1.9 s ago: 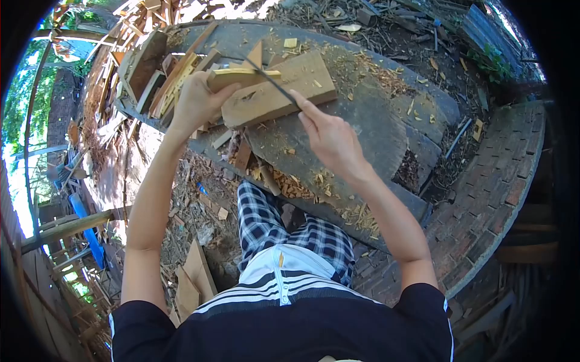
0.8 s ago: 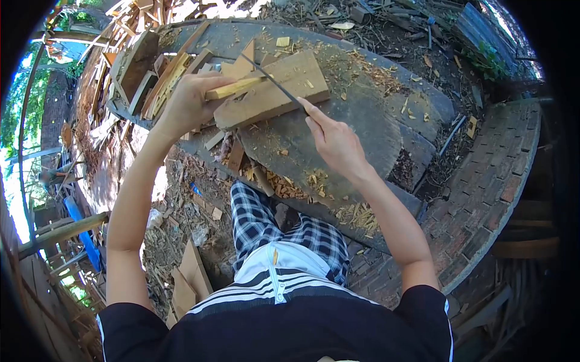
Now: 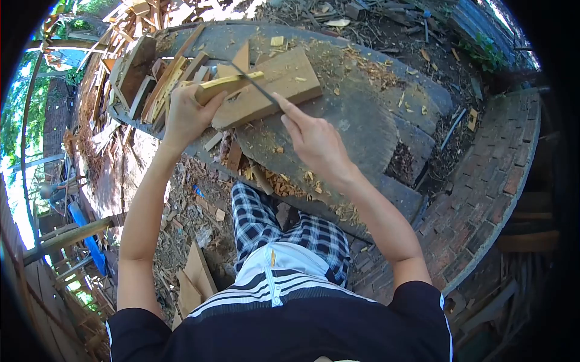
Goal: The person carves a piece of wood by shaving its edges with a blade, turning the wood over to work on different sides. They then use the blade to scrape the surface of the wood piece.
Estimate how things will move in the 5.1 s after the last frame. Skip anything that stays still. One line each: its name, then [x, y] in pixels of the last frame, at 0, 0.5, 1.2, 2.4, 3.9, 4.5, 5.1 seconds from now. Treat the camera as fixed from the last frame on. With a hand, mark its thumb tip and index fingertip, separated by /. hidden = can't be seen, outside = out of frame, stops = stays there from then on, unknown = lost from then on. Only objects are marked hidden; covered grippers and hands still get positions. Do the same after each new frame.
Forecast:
tapered yellow wood piece: [225, 86] [220, 81] [216, 73] [218, 74] [226, 81] [227, 83] [222, 75]
curved machete blade: [259, 88] [271, 86] [269, 84] [241, 77] [260, 87] stops
left hand: [221, 92]/[213, 88] [219, 87]/[216, 84] [216, 79]/[209, 81] [215, 84]/[210, 80] [220, 91]/[220, 82] [221, 95]/[223, 83] [218, 81]/[211, 85]
right hand: [287, 120]/[280, 96] [293, 115]/[288, 93] [296, 116]/[290, 95] [278, 118]/[270, 91] [303, 126]/[294, 102] [294, 124]/[287, 103] [289, 121]/[282, 99]

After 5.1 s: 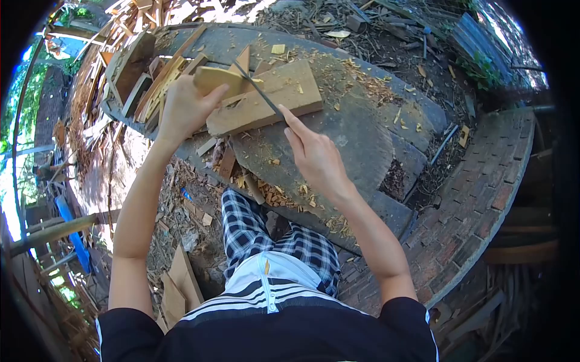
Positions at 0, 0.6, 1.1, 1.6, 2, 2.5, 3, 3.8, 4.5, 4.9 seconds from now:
tapered yellow wood piece: [225, 81] [225, 75] [218, 80] [214, 114] [232, 106] [222, 106] [209, 113] [226, 103] [228, 100] [230, 100]
curved machete blade: [263, 94] [270, 95] [273, 96] [288, 87] [289, 87] [288, 87] [288, 85] [274, 101] [268, 94] [268, 100]
left hand: [221, 88]/[212, 91] [224, 75]/[209, 86] [214, 89]/[204, 102] [204, 124]/[204, 115] [220, 102]/[218, 98] [254, 154]/[243, 128] [214, 118]/[210, 105] [210, 78]/[208, 82] stops
right hand: [290, 135]/[284, 112] [292, 130]/[288, 106] [300, 134]/[296, 113] [320, 135]/[315, 111] [322, 137]/[316, 112] [321, 138]/[317, 112] [320, 137]/[316, 112] [302, 146]/[298, 119] [297, 136]/[294, 111] [293, 131]/[289, 110]

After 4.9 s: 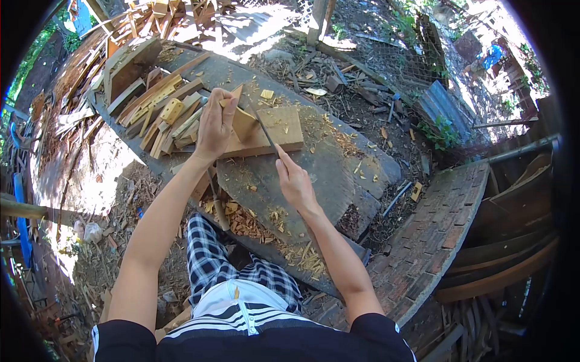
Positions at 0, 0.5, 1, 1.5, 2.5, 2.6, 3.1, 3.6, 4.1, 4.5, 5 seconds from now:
curved machete blade: [266, 131] [260, 127] [261, 129] [256, 125] [252, 125] [253, 126] [257, 128] [259, 126] [258, 128] [269, 127] [251, 132]
left hand: [233, 99]/[229, 100] [229, 97]/[226, 99] [232, 99]/[230, 99] [221, 93]/[221, 98] [227, 108]/[222, 117] [224, 106]/[219, 117] [228, 106]/[223, 119] [231, 106]/[225, 121] [235, 109]/[229, 122] [237, 116]/[234, 113] [223, 123]/[224, 117]
right hand: [280, 161]/[279, 144] [276, 166]/[276, 148] [275, 160]/[275, 142] [271, 160]/[269, 143] [271, 162]/[269, 143] [269, 161]/[267, 146] [272, 155]/[271, 139] [274, 158]/[272, 145] [274, 165]/[271, 152] [284, 161]/[281, 153] [273, 166]/[270, 149]

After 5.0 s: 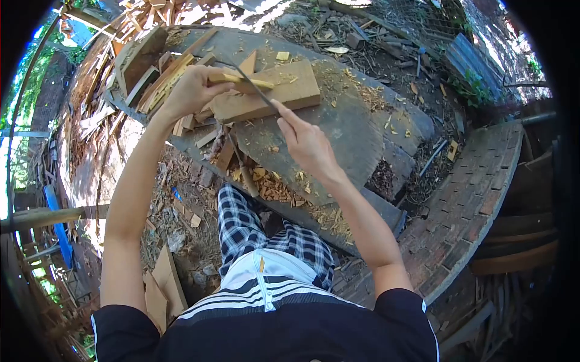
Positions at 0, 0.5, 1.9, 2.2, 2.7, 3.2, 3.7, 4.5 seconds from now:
curved machete blade: [259, 91] [281, 92] [270, 89] [271, 89] [275, 92] [269, 85] [278, 95] [270, 87]
left hand: [229, 87]/[230, 81] [233, 78]/[234, 74] [236, 67]/[235, 74] [239, 68]/[236, 73] [232, 67]/[232, 74] [235, 71]/[234, 72] stops
right hand: [287, 122]/[283, 106] [296, 115]/[294, 99] [288, 122]/[286, 106] [289, 120]/[286, 103] [284, 118]/[282, 101] [290, 115]/[286, 96] [293, 126]/[291, 109] [293, 124]/[291, 105]

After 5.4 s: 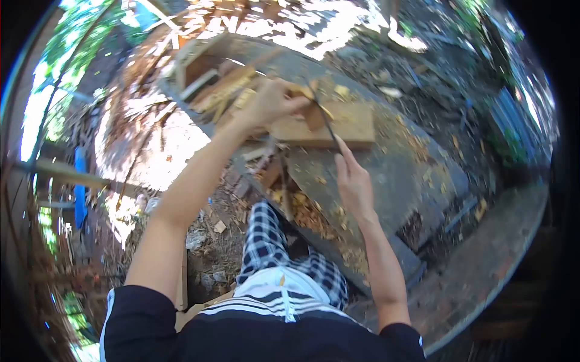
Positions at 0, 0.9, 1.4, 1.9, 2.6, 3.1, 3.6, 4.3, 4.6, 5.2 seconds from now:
tapered yellow wood piece: [308, 107] [309, 109] [311, 110] [311, 111] [308, 107] [307, 113] [299, 131] [300, 143] [295, 135] [315, 117]
curved machete blade: [324, 117] [331, 118] [328, 121] [334, 124] [333, 123] [334, 124] [344, 131] [344, 129] [347, 133] [344, 124]
left hand: [307, 102]/[306, 101] [304, 104]/[301, 103] [307, 102]/[305, 102] [308, 103]/[305, 103] [304, 105]/[300, 105] [301, 104]/[297, 107] [273, 134]/[276, 133] [287, 163]/[290, 169] [276, 155]/[277, 148] [312, 105]/[311, 97]
right hand: [340, 160]/[340, 141] [342, 158]/[343, 141] [340, 160]/[340, 142] [347, 163]/[349, 144] [347, 165]/[346, 152] [350, 164]/[350, 148] [362, 169]/[362, 151] [361, 170]/[363, 153] [362, 170]/[364, 154] [356, 169]/[363, 150]

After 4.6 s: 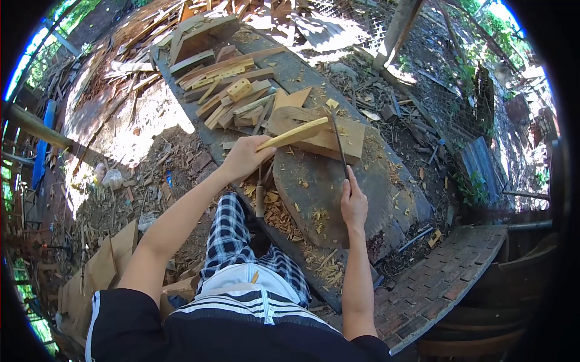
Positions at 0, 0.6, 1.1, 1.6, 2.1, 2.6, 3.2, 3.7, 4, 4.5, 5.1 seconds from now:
tapered yellow wood piece: [295, 135] [320, 123] stops
curved machete blade: [340, 145] [341, 137] [329, 124] [331, 128] [327, 126] [330, 129] stops
left hand: [273, 150]/[274, 144] [322, 112]/[321, 104] [316, 113]/[314, 103] [316, 112]/[315, 101] [316, 108]/[313, 102] [316, 112]/[312, 105] [317, 111]/[316, 102] [319, 111]/[314, 101] [315, 109]/[312, 99] [317, 112]/[316, 101] [316, 115]/[312, 105]
right hand: [347, 182]/[351, 167] [343, 179]/[351, 164] [331, 161]/[335, 162] [333, 162]/[338, 163] [327, 160]/[332, 158] [331, 164]/[336, 162] [335, 164]/[337, 165] [333, 165]/[336, 165] [331, 164]/[335, 163] [335, 163]/[338, 162] [333, 163]/[334, 167]

